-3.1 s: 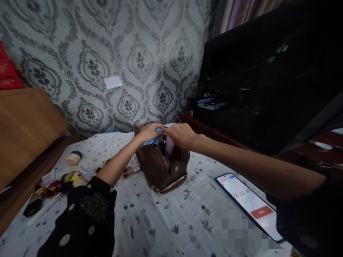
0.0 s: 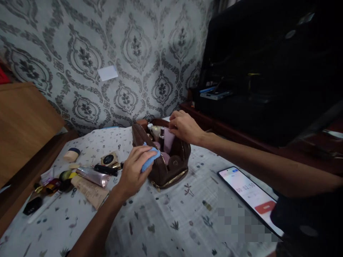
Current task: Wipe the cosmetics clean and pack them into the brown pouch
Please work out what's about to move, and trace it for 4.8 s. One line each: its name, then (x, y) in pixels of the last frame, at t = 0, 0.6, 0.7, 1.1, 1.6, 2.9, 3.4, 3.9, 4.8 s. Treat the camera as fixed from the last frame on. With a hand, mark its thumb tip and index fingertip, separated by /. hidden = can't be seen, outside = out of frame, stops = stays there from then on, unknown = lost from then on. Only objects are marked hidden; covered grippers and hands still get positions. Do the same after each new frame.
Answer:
blue cleaning cloth: (151, 160) (151, 159) (150, 159) (150, 160) (149, 160) (151, 195) (149, 195) (143, 187) (122, 172)
left hand: (151, 161)/(158, 153) (151, 162)/(158, 154) (151, 163)/(158, 154) (150, 163)/(157, 154) (149, 164)/(156, 154) (147, 197)/(152, 191) (147, 198)/(152, 191) (140, 188)/(144, 181) (119, 173)/(126, 169)
right hand: (170, 129)/(170, 131) (165, 128)/(164, 129) (164, 129)/(164, 129) stops

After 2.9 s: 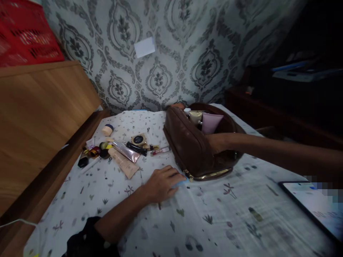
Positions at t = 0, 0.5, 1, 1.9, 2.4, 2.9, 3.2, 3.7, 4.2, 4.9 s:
blue cleaning cloth: (182, 183) (180, 182) (174, 173) (152, 155) (154, 155) (153, 155) (155, 156) hidden hidden (129, 155)
lip gloss tube: (161, 151) (161, 151) (161, 151) (164, 155) (167, 155) (166, 155) (162, 152) (160, 154) (158, 157) (163, 157)
left hand: (178, 184)/(184, 179) (177, 185)/(184, 180) (171, 173)/(176, 168) (150, 154)/(156, 153) (155, 159)/(160, 155) (154, 160)/(159, 157) (156, 161)/(159, 159) (128, 148)/(134, 141) (124, 151)/(130, 151) (136, 139)/(138, 136)

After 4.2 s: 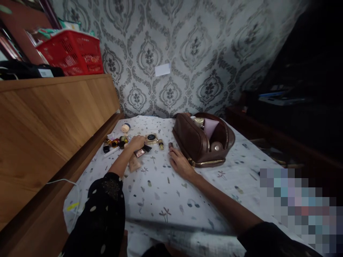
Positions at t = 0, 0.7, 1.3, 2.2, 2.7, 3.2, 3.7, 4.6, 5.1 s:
blue cleaning cloth: hidden (144, 148) (149, 151) (155, 160) (154, 161) (162, 158) (163, 157) (162, 156) (156, 156)
square gold glitter compact: (152, 138) (155, 139) (160, 154) (164, 162) (165, 161) (165, 162) (165, 162) (170, 155) (168, 157)
left hand: (142, 143)/(146, 144) (152, 135)/(152, 134) (152, 142)/(157, 139) (157, 153)/(157, 157) (156, 153)/(155, 158) (166, 152)/(165, 157) (167, 147)/(163, 153) (167, 157)/(165, 145) (162, 151)/(160, 147)
right hand: (171, 158)/(167, 155) (171, 159)/(166, 151) (171, 158)/(167, 150) (168, 170)/(166, 150) (170, 169)/(172, 162) (170, 168)/(173, 165) (168, 171)/(168, 153) (170, 163)/(172, 147) (174, 156)/(171, 152)

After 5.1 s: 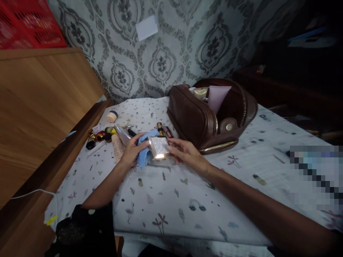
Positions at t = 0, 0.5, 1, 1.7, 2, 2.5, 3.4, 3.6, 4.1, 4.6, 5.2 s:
blue cleaning cloth: (144, 148) (145, 148) (148, 146) (147, 145) (148, 147) (147, 148) (154, 145) (158, 146) (160, 159) (153, 148) (153, 152)
square gold glitter compact: (159, 147) (160, 147) (161, 143) (161, 143) (163, 139) (163, 141) (161, 149) (162, 153) (161, 144) (163, 147) (164, 144)
left hand: (150, 141)/(148, 135) (149, 139)/(149, 132) (153, 145)/(151, 132) (152, 142)/(150, 132) (155, 145)/(151, 133) (152, 142)/(154, 139) (157, 147)/(162, 139) (160, 151)/(167, 140) (164, 160)/(172, 156) (156, 148)/(160, 141) (156, 148)/(155, 152)
right hand: (165, 146)/(163, 140) (162, 152)/(166, 135) (167, 143)/(170, 141) (165, 146)/(167, 140) (165, 150)/(170, 136) (164, 153)/(172, 135) (160, 164)/(163, 138) (160, 164)/(163, 138) (162, 162)/(166, 139) (161, 159)/(166, 138) (162, 157)/(170, 135)

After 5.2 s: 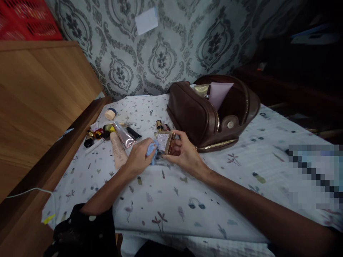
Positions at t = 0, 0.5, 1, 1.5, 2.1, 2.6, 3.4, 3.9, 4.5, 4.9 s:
blue cleaning cloth: (152, 150) (155, 147) (146, 150) (154, 146) (155, 148) (158, 165) (147, 154) (153, 144) (195, 123) (180, 113)
square gold glitter compact: (163, 142) (166, 140) (162, 147) (162, 151) (164, 151) (162, 150) (161, 146) (176, 133) (243, 79) (226, 94)
brown leather pouch: (212, 114) (212, 114) (212, 114) (212, 114) (212, 114) (212, 114) (212, 114) (212, 114) (210, 115) (204, 112)
left hand: (155, 146)/(154, 150) (164, 153)/(160, 140) (153, 143)/(154, 138) (158, 147)/(160, 136) (158, 147)/(161, 145) (166, 161)/(164, 163) (155, 147)/(156, 143) (161, 138)/(162, 129) (199, 111)/(221, 107) (187, 129)/(220, 128)
right hand: (162, 155)/(170, 133) (164, 154)/(169, 131) (170, 142)/(168, 137) (168, 142)/(165, 141) (166, 144)/(166, 144) (165, 147)/(166, 144) (166, 150)/(165, 144) (187, 136)/(183, 129) (265, 79)/(264, 83) (238, 93)/(231, 89)

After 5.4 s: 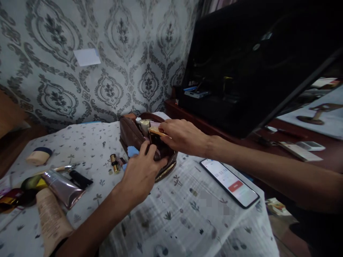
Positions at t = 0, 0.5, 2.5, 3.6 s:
blue cleaning cloth: (131, 153) (130, 155) (147, 138) (142, 155)
left hand: (152, 165)/(165, 158) (150, 169)/(170, 157) (153, 123)/(154, 122) (150, 139)/(147, 145)
right hand: (164, 134)/(162, 134) (161, 142)/(163, 142) (165, 148)/(159, 145) (163, 150)/(161, 149)

